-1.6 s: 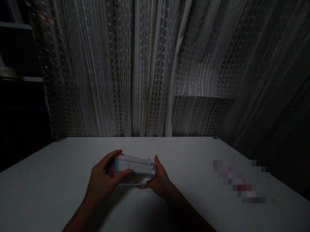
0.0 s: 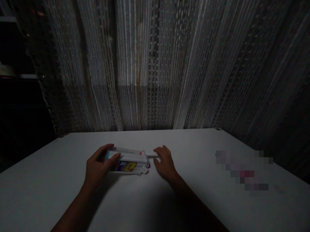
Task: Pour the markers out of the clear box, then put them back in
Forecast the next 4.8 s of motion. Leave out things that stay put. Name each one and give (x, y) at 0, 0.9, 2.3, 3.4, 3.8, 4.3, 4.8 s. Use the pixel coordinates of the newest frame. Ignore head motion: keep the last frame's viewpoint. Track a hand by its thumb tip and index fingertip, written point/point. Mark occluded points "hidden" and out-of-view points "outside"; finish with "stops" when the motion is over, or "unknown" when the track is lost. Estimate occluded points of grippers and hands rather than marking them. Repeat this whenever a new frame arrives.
clear plastic marker box: (127, 162) (127, 165) (129, 164) (129, 164) (125, 163) (121, 162) (118, 163)
white marker with dark red caps: hidden hidden hidden (155, 160) (160, 164) (200, 229) (200, 229)
left hand: (119, 153)/(113, 146) (116, 149)/(113, 147) (117, 150)/(121, 152) (116, 150)/(117, 149) (111, 149)/(111, 146) (108, 150)/(106, 143) (103, 149)/(102, 142)
right hand: (155, 160)/(152, 151) (146, 170)/(142, 162) (150, 162)/(147, 163) (152, 164)/(153, 162) (159, 163)/(157, 159) (154, 170)/(153, 158) (153, 172)/(157, 157)

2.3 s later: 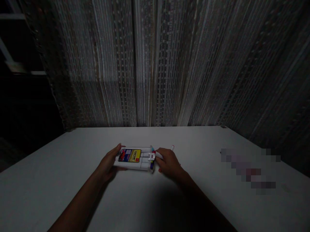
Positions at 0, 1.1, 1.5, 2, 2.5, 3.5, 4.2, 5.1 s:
clear plastic marker box: (134, 159) (134, 159) (131, 157) (127, 156) (124, 157) (114, 170) (86, 177) (70, 154)
white marker with dark red caps: hidden (161, 155) (166, 157) (191, 188) stops
white marker with light blue caps: hidden hidden hidden hidden hidden (149, 174) (152, 174) (157, 177)
left hand: (123, 145)/(126, 147) (122, 145)/(122, 144) (118, 143)/(117, 141) (115, 145)/(112, 138) (110, 143)/(109, 137) (105, 180)/(108, 158) (75, 181)/(82, 162) (59, 157)/(68, 141)
right hand: (155, 157)/(152, 158) (156, 159)/(157, 157) (163, 158)/(162, 155) (159, 166)/(158, 154) (158, 167)/(161, 153) (141, 181)/(147, 156) (144, 182)/(149, 158) (134, 185)/(141, 158)

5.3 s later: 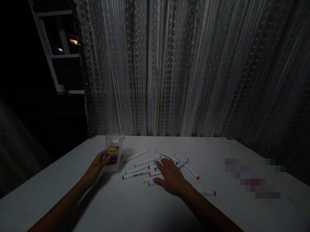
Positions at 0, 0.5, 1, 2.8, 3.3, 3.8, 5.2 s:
white marker with light blue caps: (163, 181) (163, 187) (160, 188) (166, 192) stops
white marker with yellow caps: (155, 179) (157, 179) (158, 181) hidden (161, 185) stops
white marker with purple caps: (136, 175) (136, 175) (147, 172) (147, 188) stops
white marker with black caps: hidden (179, 171) (177, 170) (171, 174) stops
white marker with pale yellow caps: (137, 156) (137, 156) (146, 154) (147, 166) (147, 166) (147, 166) hidden
left hand: (110, 154)/(110, 151) (113, 163)/(108, 156) (151, 158)/(147, 157) unknown
right hand: (155, 180)/(157, 162) (172, 179)/(172, 168) (171, 176)/(171, 168) unknown

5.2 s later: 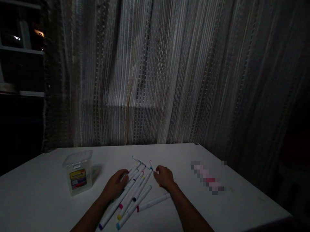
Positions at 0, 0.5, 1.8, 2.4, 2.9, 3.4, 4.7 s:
white marker with purple caps: (117, 204) (117, 204) (117, 204) (117, 204) (116, 197) (118, 196) (120, 198)
white marker with green caps: hidden (124, 187) (125, 186) (122, 184) hidden hidden (123, 179)
left hand: (127, 175)/(128, 172) (125, 176)/(126, 173) (127, 177)/(128, 173) (129, 176)/(131, 170) (128, 184)/(130, 172) (125, 179)/(126, 170) (122, 175)/(123, 174)
right hand: (156, 172)/(157, 170) (156, 173)/(157, 169) (167, 176)/(167, 171) (154, 168)/(155, 165) (153, 170)/(153, 167) stops

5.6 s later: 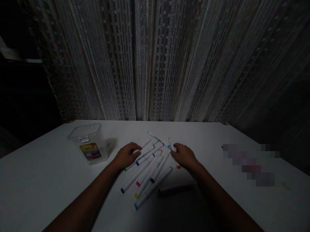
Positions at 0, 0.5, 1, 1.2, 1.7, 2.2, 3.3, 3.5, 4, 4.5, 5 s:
white marker with green caps: (139, 159) (139, 163) (136, 168) (134, 168) (135, 166) (135, 167) (136, 171) (136, 170) (134, 173) (136, 176) (136, 176)

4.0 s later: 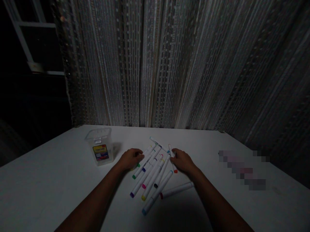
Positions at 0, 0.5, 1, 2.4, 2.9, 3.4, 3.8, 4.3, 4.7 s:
clear plastic marker box: (100, 146) (100, 146) (100, 146) (100, 146) (124, 150) (135, 149) stops
white marker with orange caps: (172, 159) (173, 159) (174, 158) (176, 159) (179, 162) (178, 155) stops
white marker with dark red caps: (177, 190) (177, 190) (177, 190) (177, 190) (177, 190) (177, 197) (179, 196) (187, 189) (216, 207)
white marker with light blue caps: (158, 192) (158, 192) (158, 192) (158, 192) (158, 192) (165, 199) (165, 200) (169, 190) (172, 182)
white marker with black caps: (162, 171) (162, 171) (165, 168) (166, 169) (168, 169) (172, 167) (172, 167) (169, 161) (169, 161)
left hand: (143, 156)/(142, 154) (142, 158)/(143, 152) (143, 158)/(145, 152) (94, 138)/(85, 131) (126, 154)/(123, 147) (138, 155)/(137, 147) (138, 161)/(138, 152) stops
right hand: (172, 158)/(171, 151) (172, 156)/(172, 150) (170, 155)/(172, 150) (175, 156)/(174, 153) (177, 158)/(177, 152) (170, 158)/(170, 156) (171, 156)/(170, 151) (161, 207)/(155, 196) (171, 189)/(161, 186)

